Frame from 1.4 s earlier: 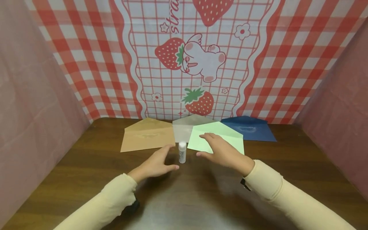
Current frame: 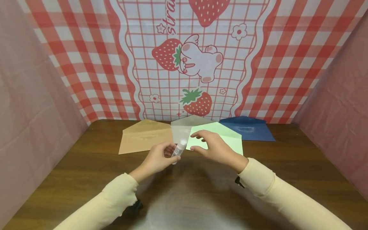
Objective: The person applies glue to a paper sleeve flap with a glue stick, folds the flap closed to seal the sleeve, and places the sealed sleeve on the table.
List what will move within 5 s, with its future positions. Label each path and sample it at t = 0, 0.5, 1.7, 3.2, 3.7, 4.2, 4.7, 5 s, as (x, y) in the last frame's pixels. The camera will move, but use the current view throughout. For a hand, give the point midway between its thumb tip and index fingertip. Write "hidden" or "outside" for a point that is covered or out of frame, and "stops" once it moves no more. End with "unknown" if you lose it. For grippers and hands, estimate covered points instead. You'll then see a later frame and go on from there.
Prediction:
white glue stick: (179, 151) (178, 155) (180, 170) (181, 170) (181, 173) (180, 170) (176, 168) (175, 168)
translucent glue stick cap: (183, 142) (187, 146) (193, 161) (194, 163) (195, 164) (215, 155) (241, 170) (242, 173)
left hand: (182, 154) (181, 157) (184, 171) (184, 172) (185, 173) (184, 171) (181, 170) (180, 171)
right hand: (194, 143) (191, 148) (195, 161) (195, 162) (200, 164) (219, 155) (243, 168) (245, 171)

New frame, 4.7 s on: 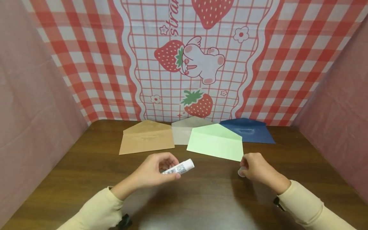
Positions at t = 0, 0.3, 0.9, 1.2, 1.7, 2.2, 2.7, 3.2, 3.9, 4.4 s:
white glue stick: (178, 169) (176, 169) (181, 171) (185, 173) (194, 163) (193, 162) (194, 168) stops
translucent glue stick cap: (242, 172) (243, 175) (251, 175) stops
left hand: (183, 171) (181, 171) (186, 173) (189, 175) (184, 161) (184, 158) (183, 169) (183, 163) (186, 163) (184, 165)
right hand: (244, 170) (246, 172) (200, 172) (192, 174) (201, 164) (200, 164) (201, 168) stops

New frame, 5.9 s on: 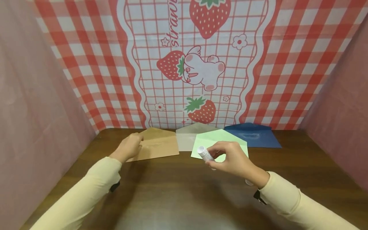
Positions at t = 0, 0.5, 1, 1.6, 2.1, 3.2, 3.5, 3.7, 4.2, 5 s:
white glue stick: (206, 157) (210, 148) (211, 149) (213, 149) (211, 154) (187, 175) (174, 177) (170, 179) (170, 179) (182, 176)
brown paper envelope: (152, 145) (152, 145) (155, 147) (149, 151) (176, 172) (194, 190) (194, 190) (193, 191) (194, 190) (194, 187)
left hand: (145, 142) (136, 135) (137, 140) (131, 141) (153, 157) (169, 177) stops
right hand: (208, 158) (214, 148) (216, 149) (217, 149) (214, 152) (189, 175) (176, 177) (172, 178) (172, 179) (185, 175)

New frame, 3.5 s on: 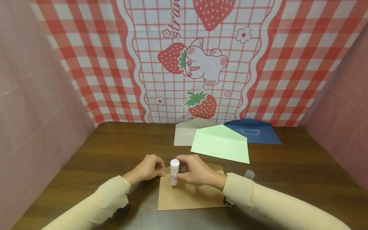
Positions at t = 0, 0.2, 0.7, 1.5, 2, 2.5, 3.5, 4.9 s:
white glue stick: (174, 172) (169, 174) (169, 174) (182, 172) (202, 169) (219, 166) (173, 175) (216, 170)
right hand: (176, 172) (172, 174) (172, 174) (185, 171) (204, 168) (222, 166) (176, 175) (218, 171)

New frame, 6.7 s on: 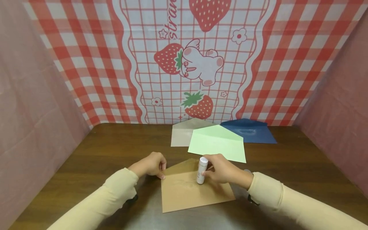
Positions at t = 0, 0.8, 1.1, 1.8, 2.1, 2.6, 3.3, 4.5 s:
white glue stick: (202, 171) (224, 170) (229, 167) (214, 159) (203, 171) (201, 172) (195, 176) (203, 169)
left hand: (167, 174) (166, 171) (169, 167) (184, 176) (185, 183) (192, 182) (188, 182) (178, 178)
right hand: (205, 170) (227, 170) (232, 166) (214, 155) (203, 165) (200, 168) (193, 172) (201, 166)

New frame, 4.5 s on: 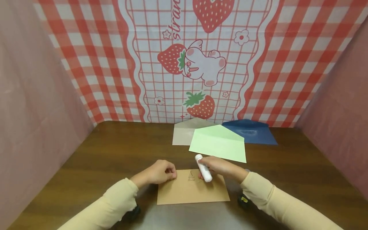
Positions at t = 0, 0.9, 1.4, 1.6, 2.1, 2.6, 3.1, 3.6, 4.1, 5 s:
white glue stick: (204, 168) (232, 153) (233, 152) (233, 153) (233, 153) (233, 154) (236, 153) (239, 150) (241, 152) (245, 154)
brown paper envelope: (193, 186) (193, 186) (173, 172) (161, 158) (146, 152) (140, 153) stops
left hand: (179, 176) (173, 174) (158, 158) (146, 148) (130, 148) (128, 154) (128, 152) (173, 125) (200, 128) (196, 133)
right hand: (202, 165) (232, 147) (234, 146) (234, 146) (234, 146) (234, 147) (236, 146) (240, 142) (241, 145) (245, 147)

